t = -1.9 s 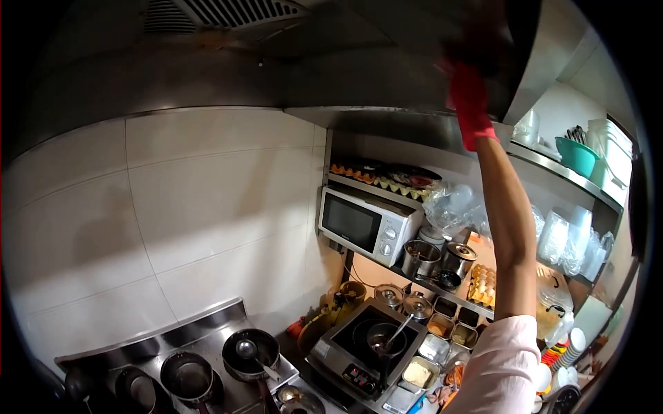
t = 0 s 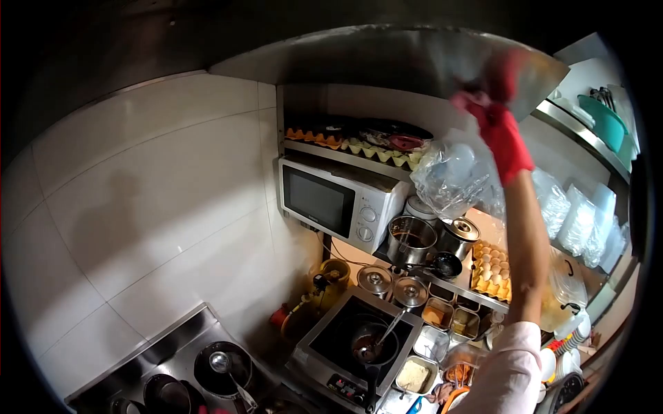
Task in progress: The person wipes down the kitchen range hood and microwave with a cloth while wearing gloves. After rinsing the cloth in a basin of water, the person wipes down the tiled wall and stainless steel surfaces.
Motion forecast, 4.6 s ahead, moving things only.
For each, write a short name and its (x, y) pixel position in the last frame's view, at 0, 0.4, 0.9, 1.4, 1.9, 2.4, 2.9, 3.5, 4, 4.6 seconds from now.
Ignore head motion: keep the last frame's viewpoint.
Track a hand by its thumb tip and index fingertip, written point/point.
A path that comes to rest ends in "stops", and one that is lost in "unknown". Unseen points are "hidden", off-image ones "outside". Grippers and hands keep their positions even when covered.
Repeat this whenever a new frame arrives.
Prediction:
pink cleaning cloth: hidden (448, 96) (285, 87) (211, 75) (215, 67) (293, 114) (268, 103) (291, 145) (350, 170) (291, 143)

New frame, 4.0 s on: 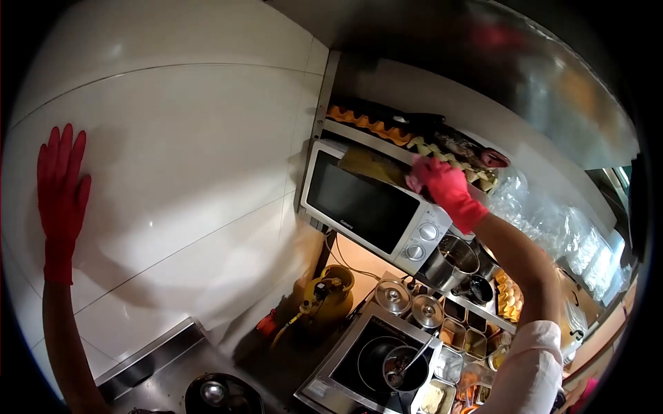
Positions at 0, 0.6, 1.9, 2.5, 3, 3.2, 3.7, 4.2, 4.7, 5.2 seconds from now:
pink cleaning cloth: (417, 175) (370, 124) (360, 111) (366, 137) (359, 137) (332, 122) (324, 117) (328, 118) (337, 124) (345, 129)
right hand: (422, 173)/(424, 165) (381, 120)/(382, 107) (372, 118)/(375, 108) (357, 132)/(358, 133) (356, 128)/(352, 128) (334, 122)/(333, 121) (331, 123)/(338, 122) (330, 119)/(336, 119) (331, 124)/(340, 126) (337, 126)/(345, 126)

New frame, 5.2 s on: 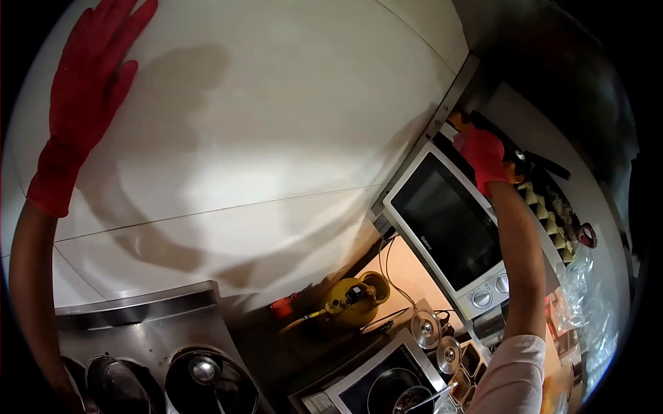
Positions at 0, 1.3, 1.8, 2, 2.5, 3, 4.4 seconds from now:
pink cleaning cloth: (461, 141) (501, 178) (507, 185) (536, 221) (533, 216) (495, 171) (450, 134)
right hand: (455, 134)/(461, 138) (505, 183)/(508, 186) (513, 195)/(515, 197) (533, 218)/(533, 223) (530, 213)/(531, 215) (495, 167)/(496, 170) (456, 143)/(460, 143)

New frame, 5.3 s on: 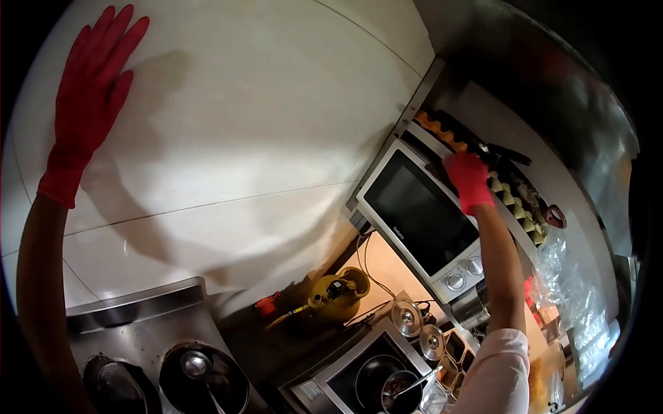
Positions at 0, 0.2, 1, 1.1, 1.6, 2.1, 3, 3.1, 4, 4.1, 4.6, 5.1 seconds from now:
pink cleaning cloth: (451, 164) (415, 130) (527, 292) (519, 288) (515, 257) (506, 255) (485, 283) (482, 279) hidden hidden hidden hidden
left hand: (109, 64)/(143, 21) (109, 64)/(145, 20) (110, 66)/(147, 5) (106, 78)/(148, 5) (123, 381)/(96, 339) unknown
right hand: (445, 156)/(449, 159) (418, 138)/(424, 140) (531, 277)/(536, 268) (524, 282)/(530, 271) (501, 250)/(497, 248) (488, 242)/(486, 238) (506, 249)/(486, 265) (488, 264)/(496, 250) unknown

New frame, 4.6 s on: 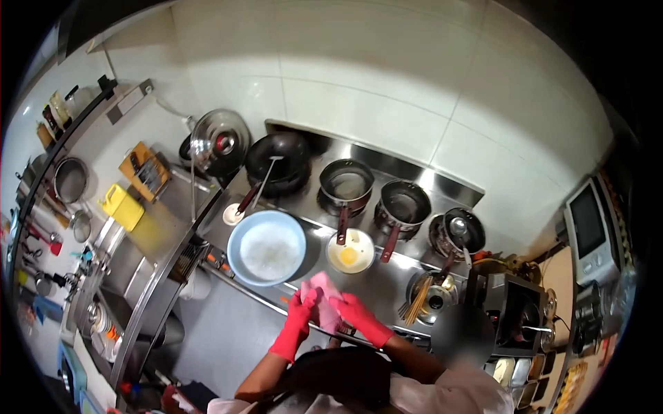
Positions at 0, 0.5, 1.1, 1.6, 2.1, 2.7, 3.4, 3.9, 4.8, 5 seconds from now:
pink cleaning cloth: (323, 297) (284, 260) (260, 246) (269, 261) (270, 249) (267, 248) (265, 252) (266, 248) (266, 254) (264, 244)
left hand: (313, 292)/(311, 288) (276, 254)/(279, 255) (265, 259)/(265, 245) (249, 263)/(247, 254) (257, 248)/(245, 241) (267, 243)/(262, 245) (259, 248)/(264, 253) (262, 240)/(262, 246) (254, 244)/(256, 248) (265, 242)/(274, 246)
right hand: (330, 302)/(326, 295) (298, 270)/(301, 255) (262, 245)/(259, 248) (290, 238)/(289, 243) (281, 240)/(291, 230) (270, 245)/(276, 243) (266, 243)/(273, 246) (264, 245)/(272, 246) (276, 246)/(278, 248) (257, 240)/(259, 239)

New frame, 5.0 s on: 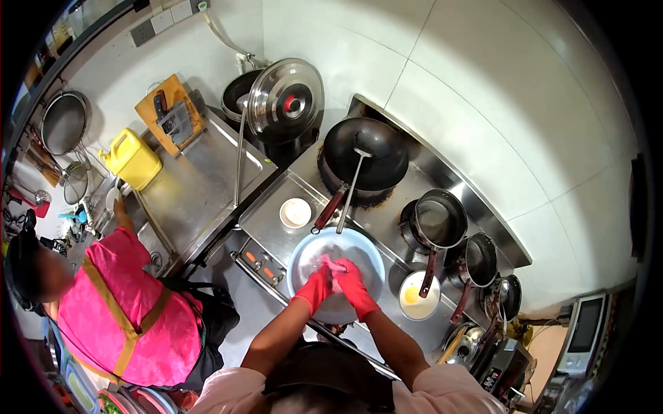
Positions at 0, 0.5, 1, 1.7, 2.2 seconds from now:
pink cleaning cloth: (333, 268) (348, 268) (333, 272) (344, 275) (343, 272)
left hand: (330, 260)/(337, 264) (340, 279)/(343, 266) (338, 270)/(336, 273) (344, 282)/(347, 282) (342, 289)/(345, 281)
right hand: (333, 269)/(334, 267) (355, 262)/(350, 258) (344, 261)/(338, 256) (341, 258)/(337, 263) (343, 274)/(339, 270)

